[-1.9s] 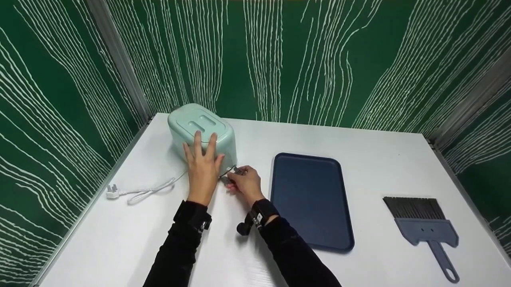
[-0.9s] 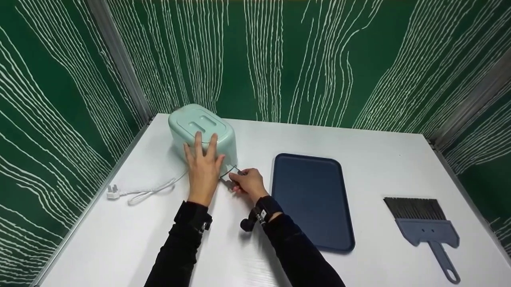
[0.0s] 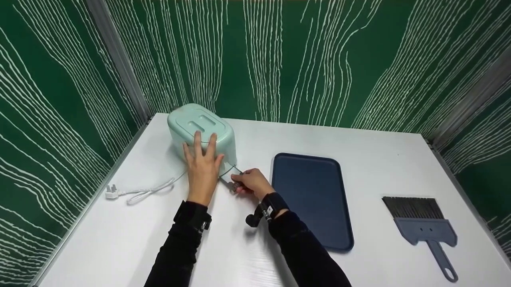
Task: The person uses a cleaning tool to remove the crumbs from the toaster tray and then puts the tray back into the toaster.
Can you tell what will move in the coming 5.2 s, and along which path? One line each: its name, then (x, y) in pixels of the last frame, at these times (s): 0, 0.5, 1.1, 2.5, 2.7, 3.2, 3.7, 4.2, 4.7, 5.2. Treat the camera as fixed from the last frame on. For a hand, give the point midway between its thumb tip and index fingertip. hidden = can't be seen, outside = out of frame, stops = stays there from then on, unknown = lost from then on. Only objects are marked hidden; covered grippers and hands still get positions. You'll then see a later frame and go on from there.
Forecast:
metal toaster crumb tray: (231, 177) (232, 177) (234, 178) (241, 181) (242, 181) (245, 181) (250, 182) (256, 181) (263, 176) (271, 171)
right hand: (244, 177) (246, 180) (248, 183) (262, 188) (263, 188) (268, 188) (272, 190) (278, 189) (285, 186) (292, 181)

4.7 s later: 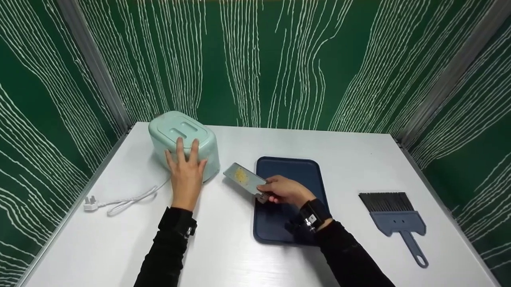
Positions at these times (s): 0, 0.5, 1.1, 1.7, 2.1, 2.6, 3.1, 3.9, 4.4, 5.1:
metal toaster crumb tray: (246, 179) (253, 174) (260, 169) (269, 163) (272, 162) (276, 161) (277, 162) (278, 161) (278, 162) (274, 162)
left hand: (213, 149) (213, 149) (214, 148) (225, 150) (245, 153) (281, 171) (291, 175) (295, 175) (291, 176) (283, 172)
right hand: (268, 187) (274, 182) (280, 180) (288, 177) (291, 175) (294, 175) (292, 179) (292, 180) (292, 178) (327, 182)

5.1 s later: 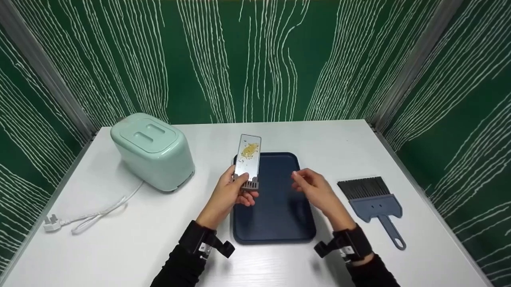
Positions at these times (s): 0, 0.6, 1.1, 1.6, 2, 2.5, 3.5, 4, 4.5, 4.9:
metal toaster crumb tray: (248, 159) (247, 164) (248, 165) (249, 165) (248, 166) (249, 166) (250, 167) (251, 168) (252, 171) (255, 176)
blue hand brush with black bristles: (374, 203) (374, 203) (374, 203) (372, 202) (371, 202) (374, 197) (378, 194) (383, 186) (370, 178) (350, 170)
left hand: (258, 168) (257, 173) (257, 174) (257, 174) (257, 174) (257, 175) (257, 176) (258, 177) (258, 180) (259, 183)
right hand: (304, 174) (361, 195) (383, 212) (393, 220) (395, 219) (396, 215) (393, 208) (399, 203) (384, 197) (368, 190)

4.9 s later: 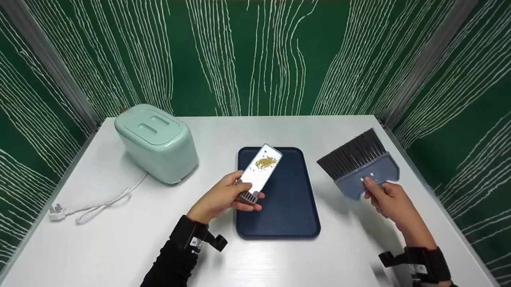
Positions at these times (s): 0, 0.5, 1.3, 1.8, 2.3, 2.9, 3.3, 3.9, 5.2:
metal toaster crumb tray: (259, 171) (259, 175) (256, 173) (255, 174) (253, 176) (248, 183) (247, 181) (252, 176) (253, 174)
blue hand brush with black bristles: (363, 169) (343, 161) (323, 158) (315, 157) (297, 157) (282, 166) (283, 168) (290, 165) (305, 163)
left hand: (264, 178) (263, 180) (254, 179) (254, 178) (249, 182) stops
right hand: (376, 189) (358, 182) (339, 178) (332, 176) (315, 175) (304, 185) (305, 184) (316, 181) (331, 179)

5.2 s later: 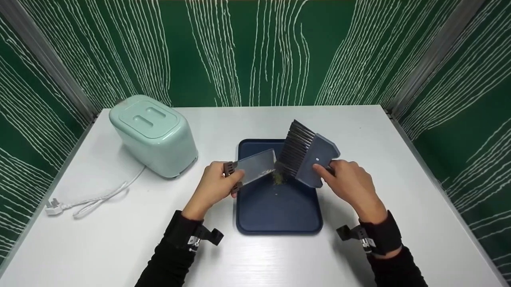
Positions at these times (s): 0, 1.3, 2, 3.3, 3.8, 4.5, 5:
blue hand brush with black bristles: (308, 156) (306, 156) (304, 156) (295, 163) (306, 158) (309, 149) (305, 157)
right hand: (335, 173) (334, 173) (331, 175) (324, 179) (334, 176) (336, 171) (333, 175)

